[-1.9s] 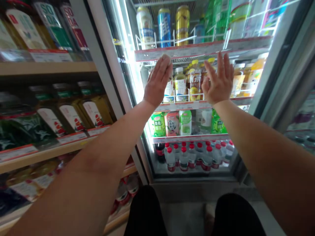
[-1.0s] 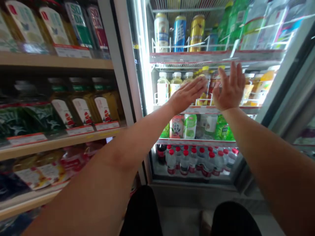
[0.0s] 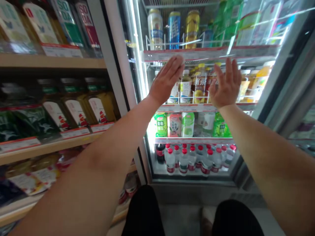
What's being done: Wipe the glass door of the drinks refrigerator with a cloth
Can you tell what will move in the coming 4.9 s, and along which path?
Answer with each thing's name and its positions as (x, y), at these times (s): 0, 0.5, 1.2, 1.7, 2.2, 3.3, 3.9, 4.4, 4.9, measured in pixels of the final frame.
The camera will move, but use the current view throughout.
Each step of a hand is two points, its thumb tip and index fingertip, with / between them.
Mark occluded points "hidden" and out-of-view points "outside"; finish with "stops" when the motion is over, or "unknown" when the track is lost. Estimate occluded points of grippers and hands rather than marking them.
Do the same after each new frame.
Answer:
small white cloth: (178, 62) (197, 79) (179, 39) (162, 32) (207, 75) (204, 75) (175, 38) (141, 33) (144, 31)
left hand: (173, 77)/(186, 67) (188, 86)/(201, 79) (178, 59)/(189, 45) (160, 49)/(173, 29) (197, 85)/(213, 81) (196, 82)/(209, 76) (174, 58)/(186, 45) (144, 54)/(151, 39) (150, 54)/(154, 32)

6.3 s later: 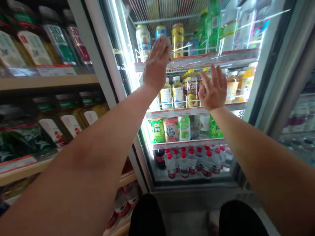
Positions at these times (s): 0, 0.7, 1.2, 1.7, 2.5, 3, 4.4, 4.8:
small white cloth: (165, 46) (158, 57) (134, 54) (124, 46) (183, 51) (176, 38) (135, 57) (132, 44)
left hand: (167, 61)/(177, 45) (156, 72)/(165, 63) (141, 70)/(149, 58) (128, 56)/(133, 39) (182, 64)/(194, 58) (171, 57)/(183, 40) (139, 74)/(146, 61) (140, 59)/(145, 44)

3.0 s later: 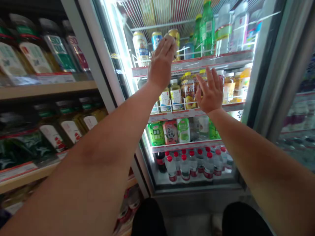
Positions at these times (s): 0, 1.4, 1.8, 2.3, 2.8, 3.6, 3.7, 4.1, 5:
small white cloth: (170, 44) (132, 63) (128, 51) (163, 53) (182, 65) (159, 78) (165, 96) (175, 95) (196, 88)
left hand: (167, 62)/(178, 46) (136, 80)/(143, 67) (137, 64)/(141, 51) (164, 73)/(176, 63) (176, 79)/(187, 72) (156, 92)/(166, 84) (158, 101)/(170, 97) (165, 99)/(178, 95) (186, 94)/(196, 77)

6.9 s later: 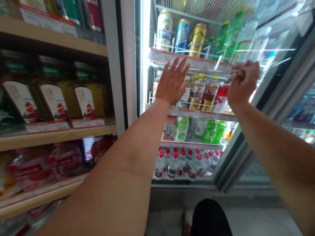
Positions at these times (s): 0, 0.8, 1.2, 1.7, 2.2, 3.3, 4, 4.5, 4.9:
small white cloth: (238, 74) (206, 83) (230, 74) (206, 80) (209, 78) (195, 86) (189, 91) (246, 69) (196, 80)
left hand: (184, 84)/(190, 64) (185, 83)/(190, 64) (187, 86)/(192, 63) (187, 89)/(193, 62) (186, 85)/(191, 64) (186, 85)/(192, 65) (184, 84)/(189, 65) (186, 87)/(191, 65) (186, 83)/(189, 66)
right hand: (232, 80)/(229, 74) (204, 92)/(197, 90) (227, 79)/(222, 74) (207, 91)/(200, 85) (204, 90)/(202, 78) (199, 97)/(191, 86) (189, 101)/(180, 92) (236, 72)/(239, 62) (198, 89)/(189, 80)

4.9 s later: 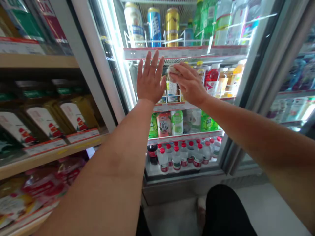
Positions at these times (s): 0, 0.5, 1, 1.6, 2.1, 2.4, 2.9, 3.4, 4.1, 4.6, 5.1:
small white cloth: (175, 71) (215, 57) (208, 61) (171, 70) (172, 68) (184, 60) (173, 71) (172, 67) (191, 41) (177, 38) (200, 58)
right hand: (178, 80)/(168, 73) (213, 69)/(211, 54) (202, 75)/(197, 61) (175, 78)/(167, 70) (178, 77)/(169, 66) (183, 75)/(177, 60) (177, 82)/(169, 69) (178, 74)/(167, 62) (185, 53)/(183, 46) (180, 51)/(174, 33) (197, 73)/(189, 61)

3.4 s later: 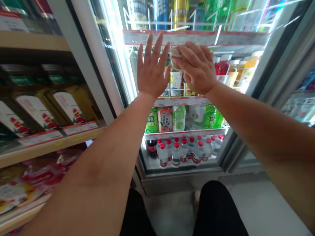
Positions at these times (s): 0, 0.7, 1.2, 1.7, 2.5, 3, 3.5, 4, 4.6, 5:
small white cloth: (179, 56) (204, 22) (187, 18) (213, 46) (237, 17) (215, 43) (219, 41) (224, 39) (227, 37) (207, 70)
right hand: (185, 64)/(173, 49) (195, 39)/(194, 30) (189, 35)/(184, 11) (208, 64)/(199, 49) (230, 38)/(226, 17) (212, 59)/(204, 45) unknown

